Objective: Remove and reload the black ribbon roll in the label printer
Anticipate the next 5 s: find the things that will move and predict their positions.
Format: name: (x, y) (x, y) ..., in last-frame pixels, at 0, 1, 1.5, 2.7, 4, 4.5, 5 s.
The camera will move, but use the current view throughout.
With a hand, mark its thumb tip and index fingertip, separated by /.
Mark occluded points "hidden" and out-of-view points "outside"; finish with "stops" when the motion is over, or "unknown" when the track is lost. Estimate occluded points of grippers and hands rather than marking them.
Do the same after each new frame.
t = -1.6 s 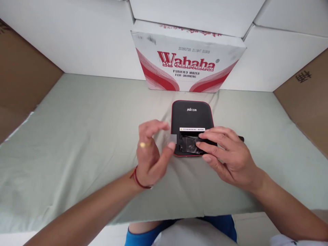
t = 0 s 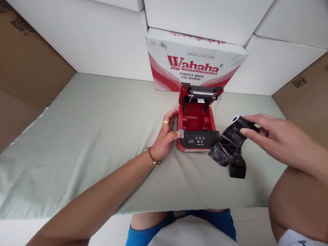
black ribbon roll with white core: (241, 128) (212, 156) stops
black ribbon roll with white core: (238, 167) (223, 128) (193, 121) (195, 138) (196, 139) (195, 121) (195, 121)
left hand: (180, 133)/(177, 110) (180, 132)/(178, 112) (180, 133)/(178, 112) (188, 149)/(199, 144) (184, 149)/(197, 150) (180, 132)/(177, 110) (181, 132)/(175, 110)
right hand: (238, 129)/(232, 126) (229, 132)/(222, 123) (198, 119)/(193, 117) (212, 131)/(205, 127) (218, 128)/(210, 133) unknown

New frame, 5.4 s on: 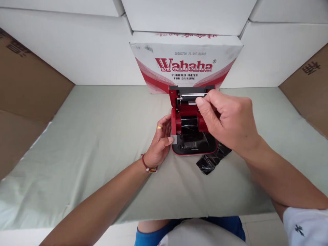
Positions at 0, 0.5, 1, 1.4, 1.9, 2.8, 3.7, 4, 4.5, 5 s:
black ribbon roll with white core: (215, 157) (215, 157) (215, 157) (215, 157) (241, 137) (188, 122) (189, 125) (194, 141) (195, 145) (193, 145)
black ribbon roll with white core: (190, 125) (187, 125) (216, 122) (245, 141) (246, 136) stops
left hand: (173, 138)/(172, 116) (174, 138)/(172, 117) (173, 138)/(172, 117) (173, 137)/(172, 117) (173, 138)/(172, 117) (174, 137)/(173, 117) (194, 159)/(212, 148) (194, 163)/(207, 153) (194, 162)/(206, 157) (183, 159)/(189, 146)
right hand: (196, 101)/(198, 117) (194, 123)/(191, 123) (218, 127)/(211, 122) (244, 137)/(239, 134) (237, 143)/(227, 135) (188, 121)/(183, 119) (208, 86)/(200, 79) (209, 116)/(197, 112) (216, 139)/(198, 133) (219, 143)/(204, 152)

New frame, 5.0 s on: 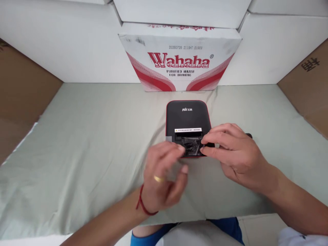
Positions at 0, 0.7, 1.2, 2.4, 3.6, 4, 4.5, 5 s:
black ribbon roll with white core: (249, 136) (249, 136) (249, 136) (243, 139) (224, 137) (197, 116) (186, 121) (183, 123)
left hand: (179, 161)/(184, 147) (170, 139)/(166, 109) (171, 139)/(166, 113) (169, 136)/(169, 116) (168, 136)/(168, 117) (168, 135)/(168, 117) (167, 137)/(165, 118) (180, 158)/(189, 150)
right hand: (217, 143)/(201, 153) (214, 151)/(199, 157) (204, 130)/(192, 133) (246, 133)/(239, 130) (221, 139)/(216, 133) (197, 120)/(192, 114) (191, 118)/(186, 117) (208, 74)/(201, 76)

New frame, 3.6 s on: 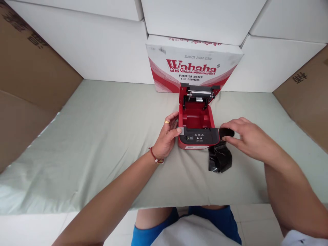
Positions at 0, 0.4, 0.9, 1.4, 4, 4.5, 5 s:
black ribbon roll with white core: (226, 133) (205, 113) (193, 119) (193, 118) (194, 120) (190, 120) (191, 120)
left hand: (181, 128)/(179, 114) (180, 128)/(179, 114) (179, 129)/(177, 114) (190, 147)/(199, 140) (181, 132)/(176, 107) (180, 130)/(178, 110) (180, 130)/(180, 111)
right hand: (224, 135)/(219, 130) (205, 116)/(201, 111) (198, 116)/(193, 116) (219, 79)/(212, 80) (211, 134)/(200, 135) (192, 116)/(190, 118) (194, 118)/(193, 117)

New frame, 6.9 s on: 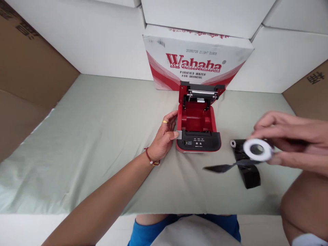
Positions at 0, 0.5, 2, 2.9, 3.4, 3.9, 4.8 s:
black ribbon roll with white core: (258, 150) (193, 118) (198, 141) (199, 141) (200, 143) (200, 143) (206, 123)
left hand: (178, 133)/(179, 113) (178, 133)/(179, 113) (198, 156)/(208, 151) (195, 158)/(211, 152) (177, 134)/(172, 107) (180, 135)/(175, 107) (181, 135)/(179, 111)
right hand: (250, 148)/(239, 139) (197, 118)/(195, 116) (224, 131)/(205, 128) (220, 130)/(207, 135) unknown

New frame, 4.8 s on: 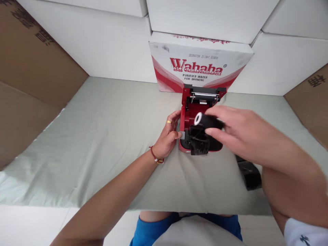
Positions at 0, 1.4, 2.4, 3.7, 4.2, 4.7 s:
black ribbon roll with white core: (207, 123) (218, 158) stops
black ribbon roll with white core: (249, 171) (244, 136) (196, 121) (199, 140) stops
left hand: (183, 134)/(182, 112) (182, 134)/(182, 112) (186, 144)/(189, 126) (189, 152)/(203, 160) (184, 152)/(196, 144) (182, 136)/(179, 105)
right hand: (212, 126)/(206, 120) (243, 139)/(231, 132) (219, 98)/(214, 103) (221, 134)/(212, 137) (218, 130)/(211, 136) unknown

